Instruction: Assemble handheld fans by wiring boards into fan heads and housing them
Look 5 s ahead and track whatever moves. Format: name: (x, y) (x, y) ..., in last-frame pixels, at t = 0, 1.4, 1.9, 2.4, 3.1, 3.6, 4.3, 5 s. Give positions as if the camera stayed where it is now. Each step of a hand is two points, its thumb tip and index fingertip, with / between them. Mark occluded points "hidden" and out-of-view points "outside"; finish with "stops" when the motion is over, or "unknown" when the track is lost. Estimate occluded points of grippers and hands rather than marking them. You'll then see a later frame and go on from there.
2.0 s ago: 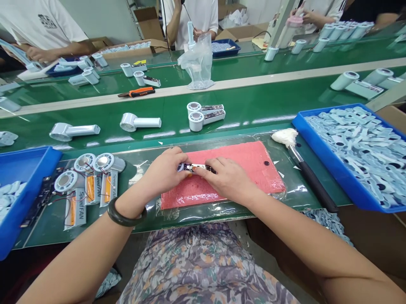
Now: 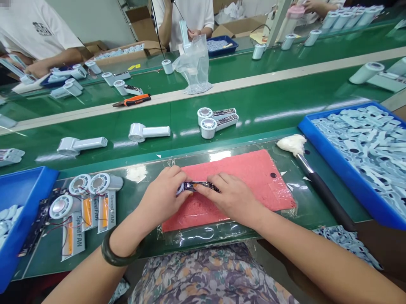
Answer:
light blue handheld fan with open handle: (192, 186) (141, 76) (129, 79) stops
light blue handheld fan with open handle: (218, 125) (218, 125) (218, 125) (218, 125) (242, 111) (219, 180) (220, 182) (229, 194)
light blue handle cover strip: hidden hidden hidden hidden hidden (237, 173) (222, 179) (229, 189)
right hand: (209, 190)/(197, 185) (159, 86)/(164, 84) (154, 81)/(156, 75) (336, 120)/(317, 115) (331, 130)/(335, 127) (239, 179)/(235, 173) (230, 183)/(222, 184) (227, 194)/(218, 184)

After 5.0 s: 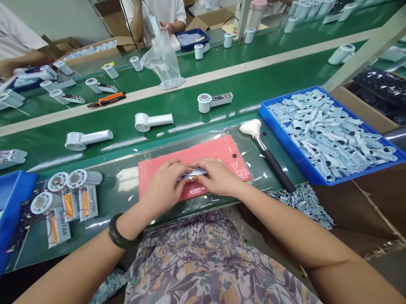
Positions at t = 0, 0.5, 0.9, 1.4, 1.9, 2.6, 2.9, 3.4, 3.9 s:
light blue handheld fan with open handle: (192, 175) (184, 136) (187, 97) (186, 88) stops
light blue handheld fan with open handle: (214, 101) (214, 101) (214, 101) (213, 106) (190, 172) (181, 176) (181, 174) (186, 180) (186, 187)
light blue handle cover strip: hidden hidden hidden (225, 149) (215, 169) (189, 174) (186, 174) (190, 179) (189, 187)
left hand: (184, 176)/(191, 173) (174, 133)/(182, 132) (196, 88)/(197, 90) (207, 112)/(207, 107) (181, 176)/(187, 168) (182, 176)/(186, 173) (180, 175)/(185, 175) (182, 183)/(184, 184) (182, 189)/(187, 185)
right hand: (194, 176)/(188, 169) (235, 143)/(229, 134) (281, 116)/(276, 114) (226, 150)/(223, 147) (218, 172)/(219, 168) (191, 169)/(197, 176) (188, 174)/(190, 175) (192, 186)/(186, 176) (191, 191)/(183, 181)

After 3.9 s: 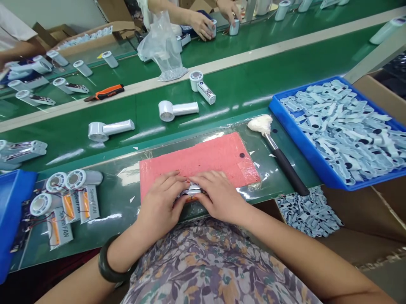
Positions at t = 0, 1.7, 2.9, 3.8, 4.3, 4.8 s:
light blue handheld fan with open handle: (190, 189) (216, 73) stops
light blue handheld fan with open handle: hidden (194, 169) (185, 180) (185, 182) (188, 188) (190, 195)
light blue handle cover strip: hidden hidden (220, 160) hidden hidden (193, 193)
left hand: (186, 190)/(190, 186) (184, 168)/(189, 168) (175, 180)/(179, 178) (188, 183)/(187, 177) (188, 201)/(188, 190) (182, 202)/(186, 194)
right hand: (195, 191)/(186, 181) (310, 114)/(314, 113) (218, 167)/(218, 159) unknown

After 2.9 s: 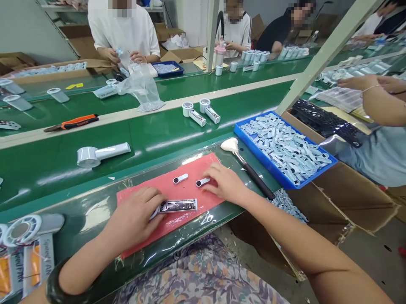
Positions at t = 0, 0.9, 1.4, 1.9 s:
light blue handheld fan with open handle: (171, 206) (171, 209) (174, 215) (178, 222)
light blue handle cover strip: (203, 182) hidden hidden (181, 219)
left hand: (162, 208)/(166, 206) (174, 209)/(173, 203) (177, 229)/(175, 218) (170, 232)/(173, 222)

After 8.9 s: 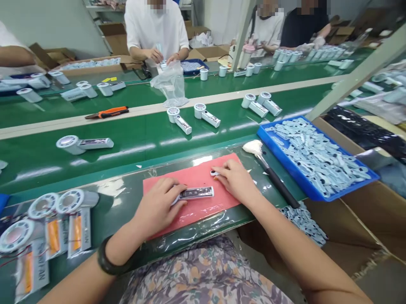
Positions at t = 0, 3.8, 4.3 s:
light blue handheld fan with open handle: (190, 193) (157, 119) (157, 119)
light blue handheld fan with open handle: (84, 144) hidden (188, 185)
right hand: (216, 176)/(210, 170) (285, 119)/(286, 121) (234, 166)/(225, 161)

